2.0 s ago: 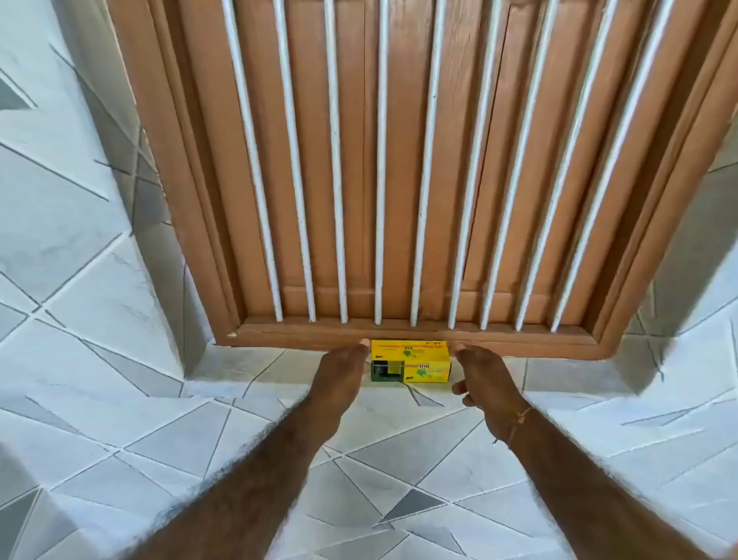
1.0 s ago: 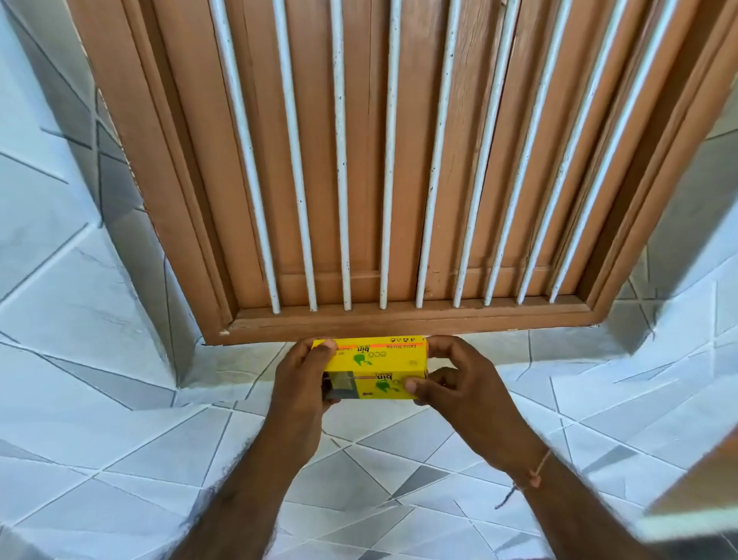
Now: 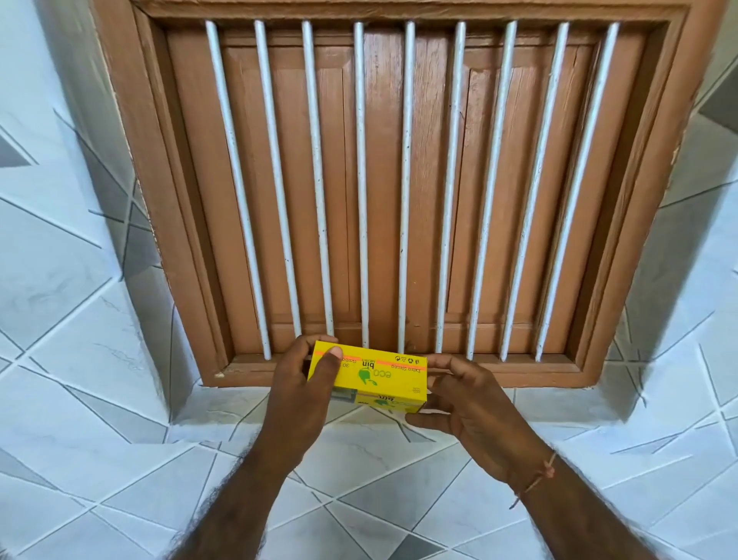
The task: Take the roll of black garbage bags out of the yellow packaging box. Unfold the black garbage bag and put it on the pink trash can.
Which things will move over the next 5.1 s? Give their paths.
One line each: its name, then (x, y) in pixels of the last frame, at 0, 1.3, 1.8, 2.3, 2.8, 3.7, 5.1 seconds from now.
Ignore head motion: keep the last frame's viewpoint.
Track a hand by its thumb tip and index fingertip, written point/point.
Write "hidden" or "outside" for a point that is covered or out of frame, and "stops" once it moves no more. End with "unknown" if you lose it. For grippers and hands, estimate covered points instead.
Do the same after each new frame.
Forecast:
yellow garbage bag box: (371, 376) (386, 403) (355, 348) (322, 390) (291, 392) stops
roll of black garbage bags: hidden hidden (407, 419) (458, 422) (408, 437) (412, 423) (441, 446)
left hand: (332, 344)/(339, 343) (413, 366)/(418, 339) (361, 298)/(365, 276) (302, 370)/(301, 375) (403, 396)/(398, 393) (355, 383)/(370, 392) (397, 380)/(406, 366)
right hand: (427, 376)/(408, 367) (399, 393)/(372, 395) (413, 416)/(393, 417) (468, 424)/(460, 422) (429, 401)/(428, 406) (397, 399)/(385, 402) (406, 427)/(388, 389)

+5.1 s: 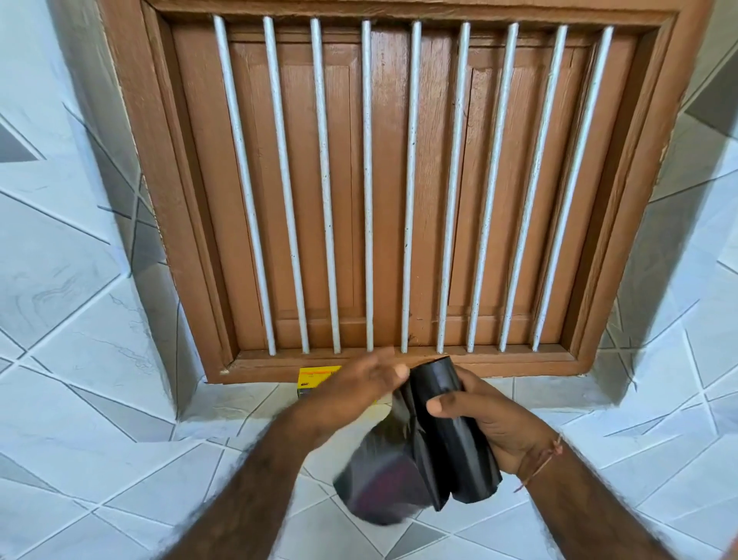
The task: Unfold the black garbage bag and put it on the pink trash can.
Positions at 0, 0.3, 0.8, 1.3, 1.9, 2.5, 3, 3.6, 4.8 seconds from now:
roll of black garbage bags: (458, 430) (471, 428) (470, 430) (471, 419) (475, 428) (458, 449) (464, 444) (471, 425) (464, 427)
single black garbage bag: (386, 468) (408, 443) (374, 427) (345, 466) (382, 462) (365, 458) (374, 445) (372, 443) (394, 477)
left hand: (413, 369)/(418, 356) (407, 391)/(403, 402) (351, 371)/(343, 386) (324, 410)/(313, 411) (411, 395)/(393, 405) (389, 390)/(378, 400) (381, 388)/(371, 400) (361, 405)/(347, 418) (416, 392)/(410, 405)
right hand: (424, 412)/(402, 378) (449, 406)/(420, 394) (453, 423)/(435, 412) (444, 401)/(428, 379) (449, 405)/(427, 392) (425, 429)/(415, 431) (431, 425)/(423, 426) (454, 395)/(436, 398) (439, 406)/(422, 382)

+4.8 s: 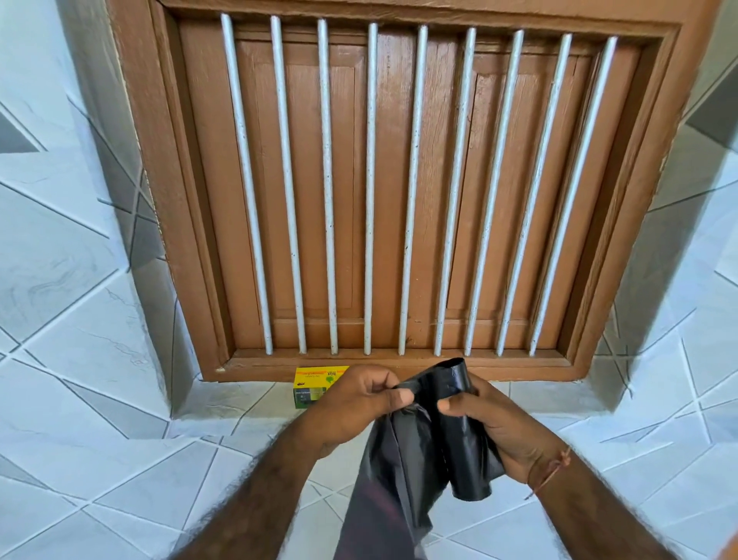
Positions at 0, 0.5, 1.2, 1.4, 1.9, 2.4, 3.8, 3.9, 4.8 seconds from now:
yellow garbage bag box: (317, 384) (317, 384) (317, 384) (317, 384) (340, 366) (471, 352) (438, 404) (435, 399) (439, 373)
roll of black garbage bags: (461, 430) (451, 412) (477, 409) (475, 410) (478, 410) (459, 326) (443, 375) (443, 369) (395, 373)
single black garbage bag: (390, 479) (379, 482) (335, 482) (330, 484) (316, 478) (385, 478) (380, 486) (380, 483) (369, 469)
left hand: (414, 394)/(408, 406) (407, 376)/(399, 391) (341, 415)/(350, 419) (351, 401)/(361, 391) (364, 383)/(380, 372) (435, 416)/(413, 357) (425, 410)/(404, 336) (425, 408)/(402, 334) (411, 398)/(392, 330)
right hand: (436, 408)/(419, 384) (423, 378)/(416, 371) (461, 379)/(465, 368) (458, 379)/(461, 372) (464, 375)/(471, 370) (453, 291)/(467, 287) (422, 361)/(429, 342) (426, 358)/(432, 338) (405, 376)/(389, 367)

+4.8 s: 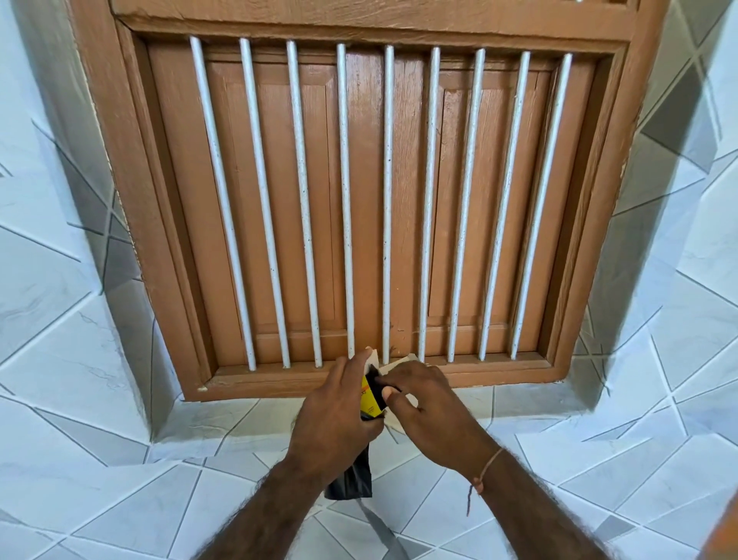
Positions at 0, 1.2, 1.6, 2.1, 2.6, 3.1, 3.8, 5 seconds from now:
yellow garbage bag box: (370, 396) (379, 371) (383, 369) (383, 368) (379, 369) (382, 368) (381, 372) (395, 373)
single black garbage bag: (353, 483) (359, 486) (338, 480) (349, 485) (335, 483) (342, 484) (360, 493) (346, 486)
left hand: (392, 408)/(372, 342) (383, 398)/(345, 336) (367, 396)/(347, 355) (367, 393)/(343, 352) (363, 395)/(342, 356) (367, 394)/(344, 354) (367, 396)/(343, 357) (379, 401)/(363, 369)
right hand: (385, 387)/(370, 379) (422, 343)/(420, 347) (443, 342)/(429, 346) (434, 345)/(431, 348) (430, 349)/(431, 350) (434, 353)/(434, 352) (436, 358)/(431, 354) (444, 350)/(442, 350)

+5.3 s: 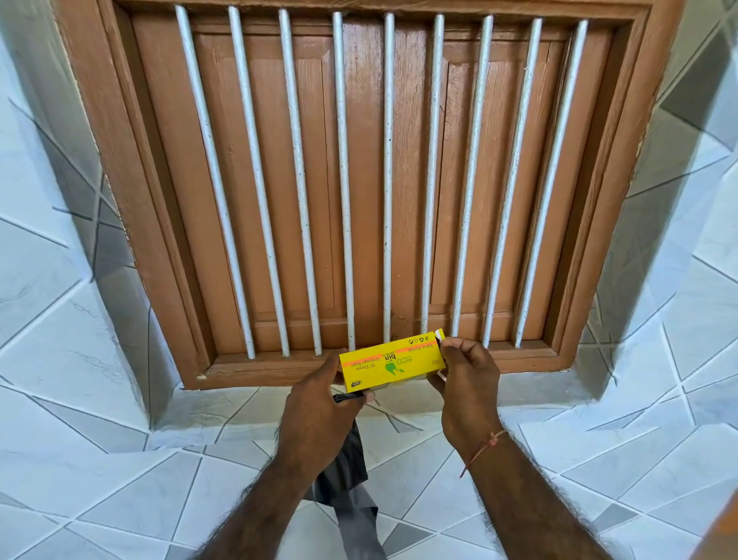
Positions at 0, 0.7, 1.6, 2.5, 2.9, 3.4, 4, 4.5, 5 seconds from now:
yellow garbage bag box: (392, 363) (381, 351) (382, 364) (384, 389) stops
single black garbage bag: (346, 483) (334, 477) (329, 485) (333, 423) (295, 449) outside hidden hidden hidden
left hand: (377, 388)/(357, 356) (368, 383)/(352, 352) (366, 388)/(353, 356) (318, 334)/(322, 337) (223, 274)/(228, 296) outside unknown
right hand: (445, 342)/(441, 341) (435, 345)/(430, 318) (420, 364)/(420, 346) (282, 498)/(313, 423) (339, 551)/outside outside unknown

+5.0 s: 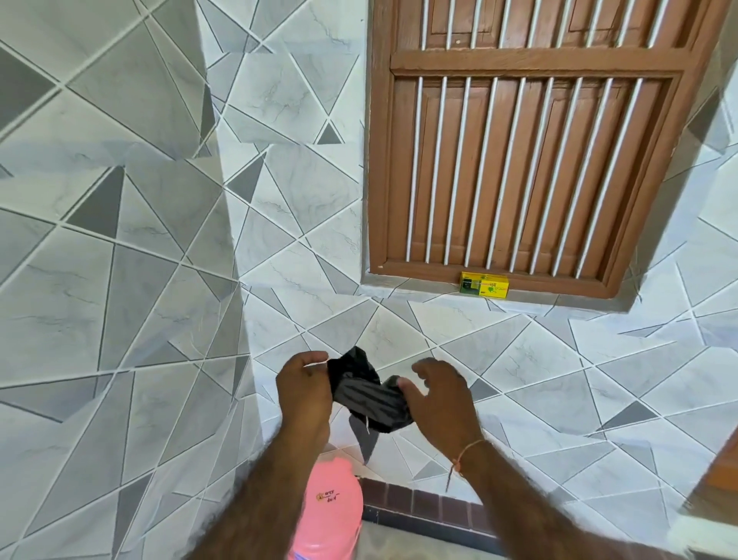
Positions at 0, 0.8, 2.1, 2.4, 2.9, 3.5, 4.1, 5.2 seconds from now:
single black garbage bag: (368, 398) (394, 440) (390, 429) (377, 438) (367, 430) (385, 421) (398, 430) (375, 494)
left hand: (335, 370)/(331, 356) (358, 360)/(352, 372) (346, 383)/(346, 382) (334, 388)/(350, 384) (328, 410)/(331, 399) (325, 394)/(321, 386) (300, 421)/(305, 418) (332, 393)/(374, 369)
right hand: (399, 380)/(408, 374) (406, 366)/(396, 362) (415, 378)/(430, 361) (405, 411)/(392, 396) (415, 431)/(411, 419) (448, 433)/(442, 411) (488, 426)/(486, 406) (379, 447)/(389, 437)

